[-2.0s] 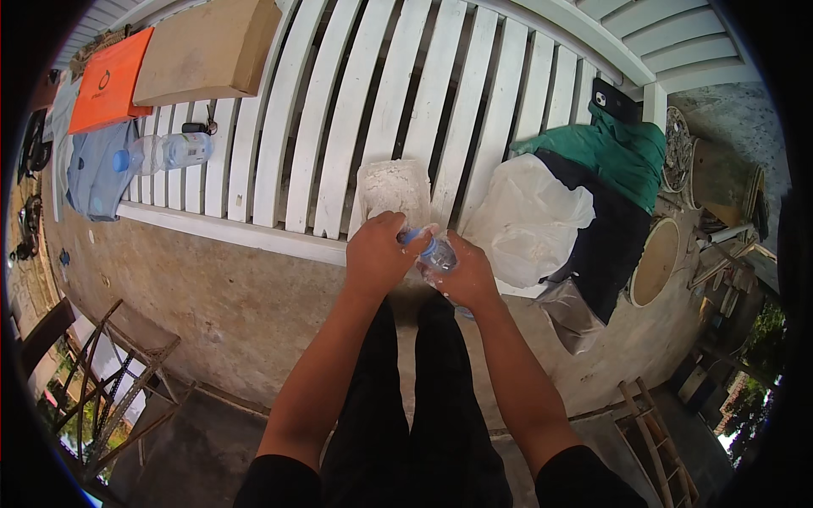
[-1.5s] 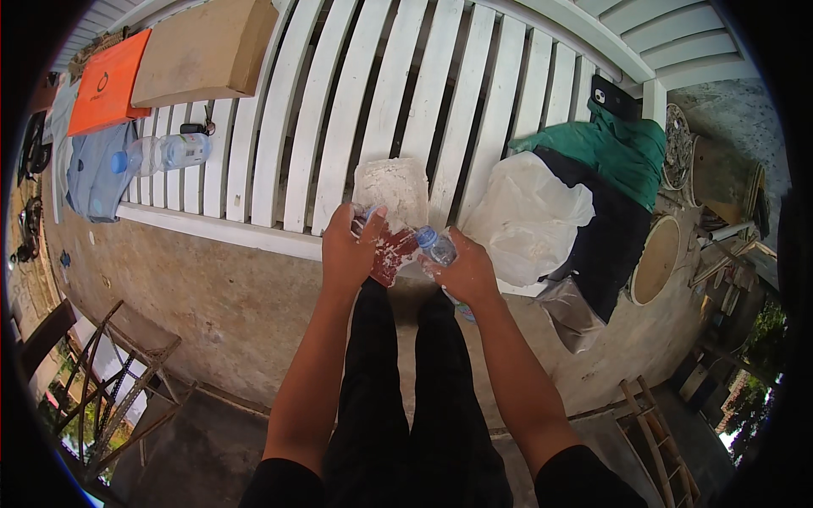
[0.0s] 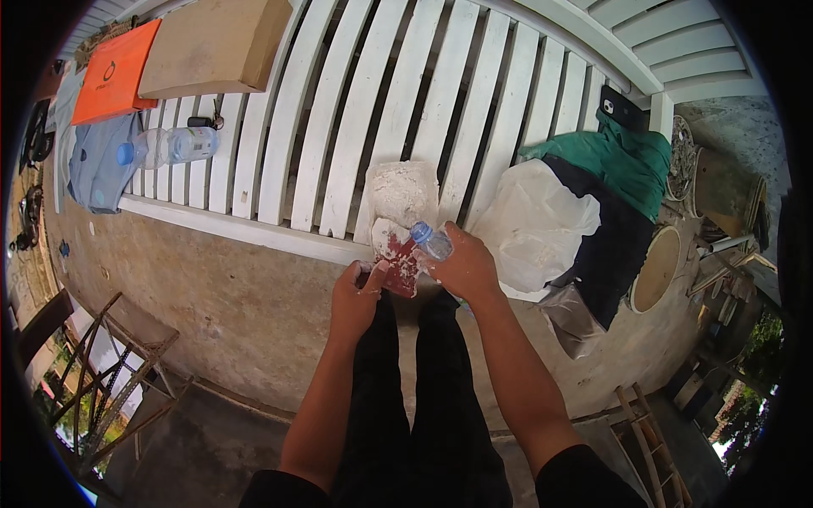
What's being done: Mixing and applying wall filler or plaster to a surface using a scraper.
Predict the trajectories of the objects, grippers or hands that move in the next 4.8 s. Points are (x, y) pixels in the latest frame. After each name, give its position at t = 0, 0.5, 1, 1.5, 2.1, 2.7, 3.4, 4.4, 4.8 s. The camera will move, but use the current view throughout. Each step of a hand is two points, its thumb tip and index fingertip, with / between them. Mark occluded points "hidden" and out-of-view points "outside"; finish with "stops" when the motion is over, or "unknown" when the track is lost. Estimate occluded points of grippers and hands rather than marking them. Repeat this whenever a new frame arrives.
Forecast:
clear plastic water bottle: (434, 243) (432, 245) (430, 245) (430, 244) (430, 241) (429, 237) (431, 235) (421, 285) (416, 285)
left hand: (384, 264)/(381, 279) (382, 263)/(376, 281) (381, 264)/(375, 282) (381, 264)/(375, 280) (382, 265)/(376, 280) (381, 263)/(377, 273) (379, 262)/(373, 275) (399, 292)/(397, 263) (392, 290)/(383, 263)
right hand: (420, 255)/(445, 240) (418, 256)/(444, 241) (416, 258)/(442, 237) (415, 257)/(442, 239) (413, 255)/(441, 235) (412, 252)/(445, 225) (413, 246)/(444, 223) (406, 301)/(423, 264) (399, 303)/(412, 261)

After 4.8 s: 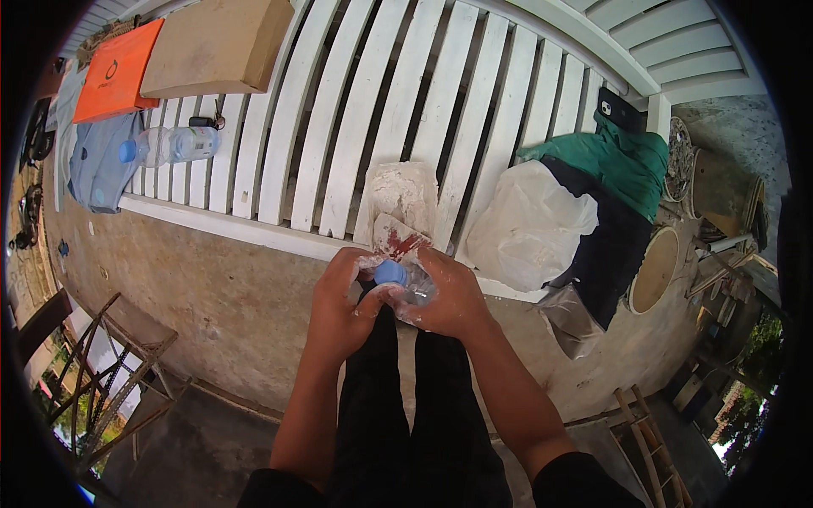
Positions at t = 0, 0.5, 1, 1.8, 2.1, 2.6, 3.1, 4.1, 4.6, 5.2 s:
clear plastic water bottle: (414, 284) (350, 288) (306, 182) (317, 190) stops
blue bottle cap: (390, 274) (314, 287) (271, 189) (283, 208) stops
plastic tray of white filler: (400, 206) (400, 206) (400, 206) (403, 212) (406, 229) (444, 346) hidden hidden hidden hidden
red scraper: (401, 244) (401, 244) (401, 244) (400, 255) (427, 337) hidden hidden hidden hidden hidden
left hand: (390, 288)/(381, 261) (340, 314)/(319, 261) (298, 197)/(269, 171) (270, 247)/(252, 224) (314, 266)/(334, 252) (301, 360)/(388, 276) unknown
right hand: (397, 302)/(410, 260) (336, 324)/(337, 247) (439, 244)/(451, 227) (437, 237)/(447, 232) (447, 259)/(458, 251) (555, 483)/(614, 432) unknown

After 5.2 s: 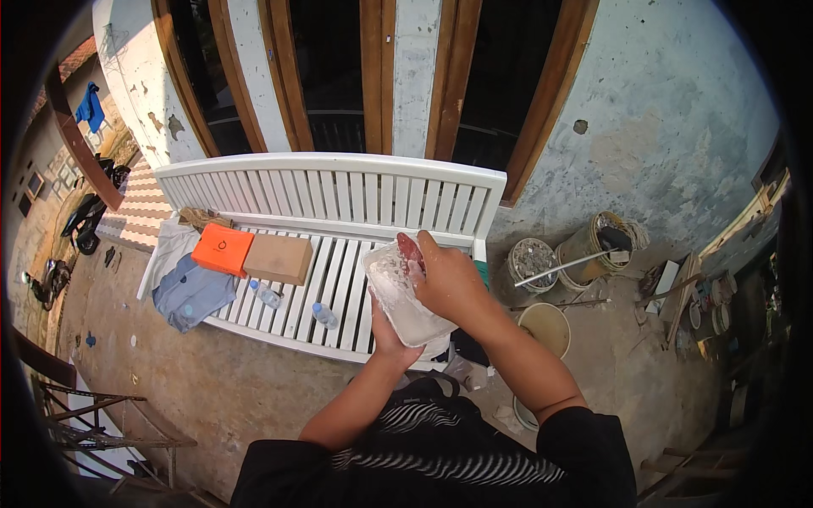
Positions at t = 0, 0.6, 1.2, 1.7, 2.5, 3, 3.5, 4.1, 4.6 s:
plastic tray of white filler: (409, 296) (399, 289) (393, 294) (399, 297) (408, 302) (420, 298) (400, 292) (387, 290) (377, 288)
red scraper: (410, 257) (425, 246) (407, 260) (426, 264) (425, 275) (451, 259) (404, 260) (425, 248) (371, 258)
left hand: (372, 285)/(406, 265) (362, 295)/(394, 269) (358, 299)/(390, 273) unknown
right hand: (416, 270)/(422, 248) (430, 258)/(437, 238) (412, 274)/(416, 248) (431, 275)/(438, 255) (431, 287)/(438, 268) (453, 271)/(464, 249) (408, 274)/(417, 252) (426, 263)/(439, 245) (376, 283)/(381, 259)

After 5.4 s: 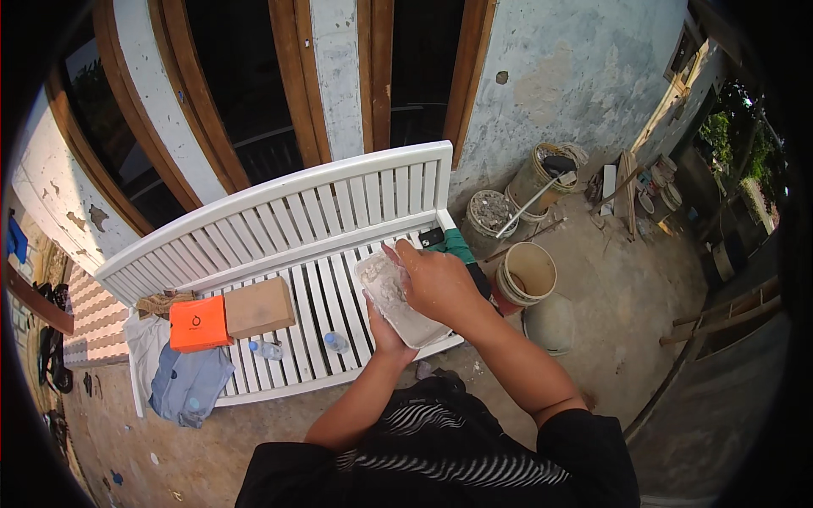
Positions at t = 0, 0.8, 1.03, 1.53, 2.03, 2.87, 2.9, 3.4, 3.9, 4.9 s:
red scraper: (394, 262) (399, 262) (404, 266) (413, 275) (421, 270) (412, 281) (409, 281) (433, 260) (407, 270) (421, 267)
right hand: (410, 279)/(405, 253) (418, 279)/(411, 257) (406, 294)/(392, 274) (422, 286)/(418, 262) (426, 282)/(431, 257) (423, 290)/(429, 270) (419, 292)/(424, 272) (441, 272)/(448, 256) (412, 283)/(421, 264) (425, 280)/(432, 257)

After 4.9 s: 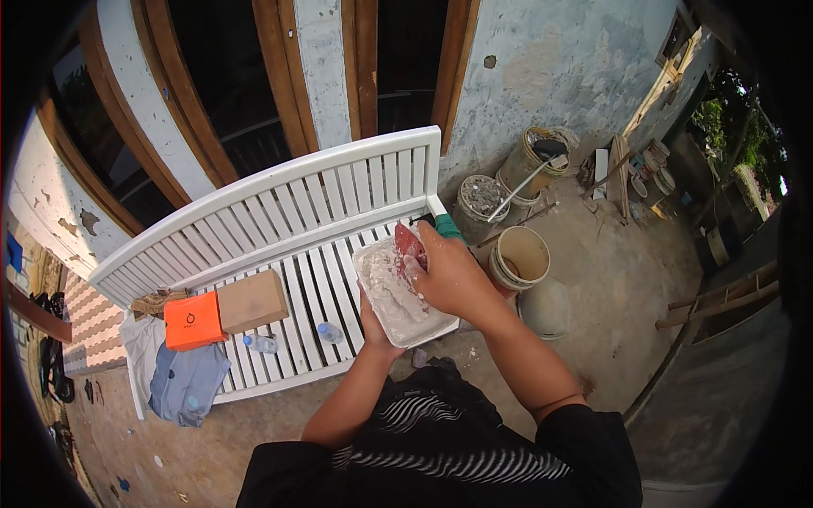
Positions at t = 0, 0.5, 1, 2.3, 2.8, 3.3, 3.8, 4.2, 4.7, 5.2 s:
plastic tray of white filler: (403, 292) (389, 291) (400, 292) (398, 286) (388, 284) (396, 289) (387, 289) (385, 285) (387, 284) (398, 288)
red scraper: (408, 251) (388, 264) (412, 252) (415, 242) (373, 279) (414, 236) (401, 260) stops
left hand: (363, 279)/(403, 260) (358, 280)/(387, 258) (359, 282)/(398, 260) (358, 282)/(394, 264) (357, 282)/(386, 265) (356, 278)/(392, 258) (353, 282)/(385, 261) (353, 279)/(384, 258) (355, 277)/(389, 256) (357, 280)/(392, 261)
right hand: (413, 264)/(419, 242) (396, 278)/(400, 258) (416, 267)/(421, 244) (421, 253)/(427, 228) (381, 290)/(381, 265) (416, 246)/(427, 214) (408, 273)/(412, 246) (404, 274)/(410, 247) (408, 271)/(419, 251) (415, 277)/(412, 248)

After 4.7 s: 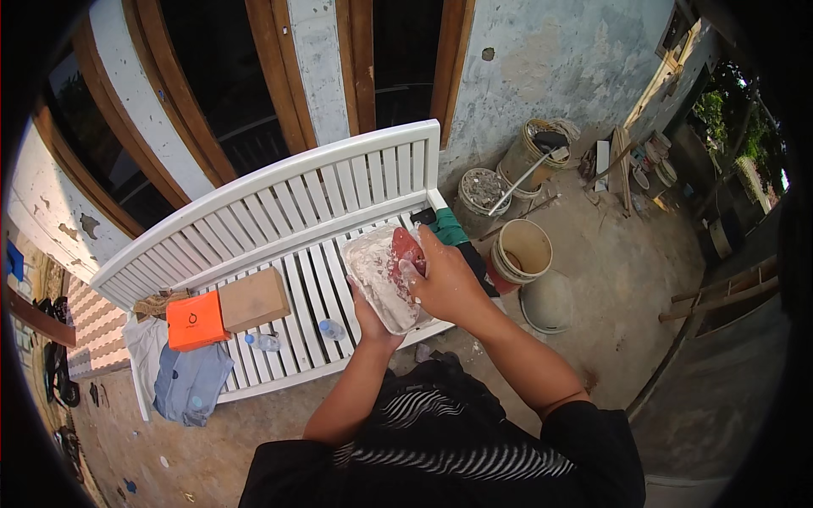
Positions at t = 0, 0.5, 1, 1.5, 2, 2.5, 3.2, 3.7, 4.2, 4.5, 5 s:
plastic tray of white filler: (386, 281) (397, 285) (406, 291) (419, 303) (403, 285) (401, 285) (402, 282) (408, 288) (396, 281) (390, 280) (389, 279)
red scraper: (405, 255) (402, 260) (409, 248) (417, 247) (446, 258) (429, 267) (433, 238) (414, 234) (426, 251) (428, 267) (431, 256)
left hand: (354, 274)/(388, 252) (356, 278)/(391, 257) (374, 282)/(402, 264) (386, 283)/(418, 268) (356, 284)/(392, 258) (356, 283)/(389, 254) (353, 285)/(384, 253) (357, 287)/(388, 256) (353, 283)/(385, 253) (345, 285)/(374, 254) (340, 283)/(368, 253)
right hand: (407, 268)/(418, 247) (414, 273)/(411, 244) (419, 256)/(421, 214) (425, 253)/(430, 223) (447, 263)/(466, 244) (435, 271)/(452, 251) (439, 253)/(458, 233) (425, 245)/(438, 232) (436, 264)/(448, 248) (436, 276)/(444, 261) (439, 268)/(450, 250)

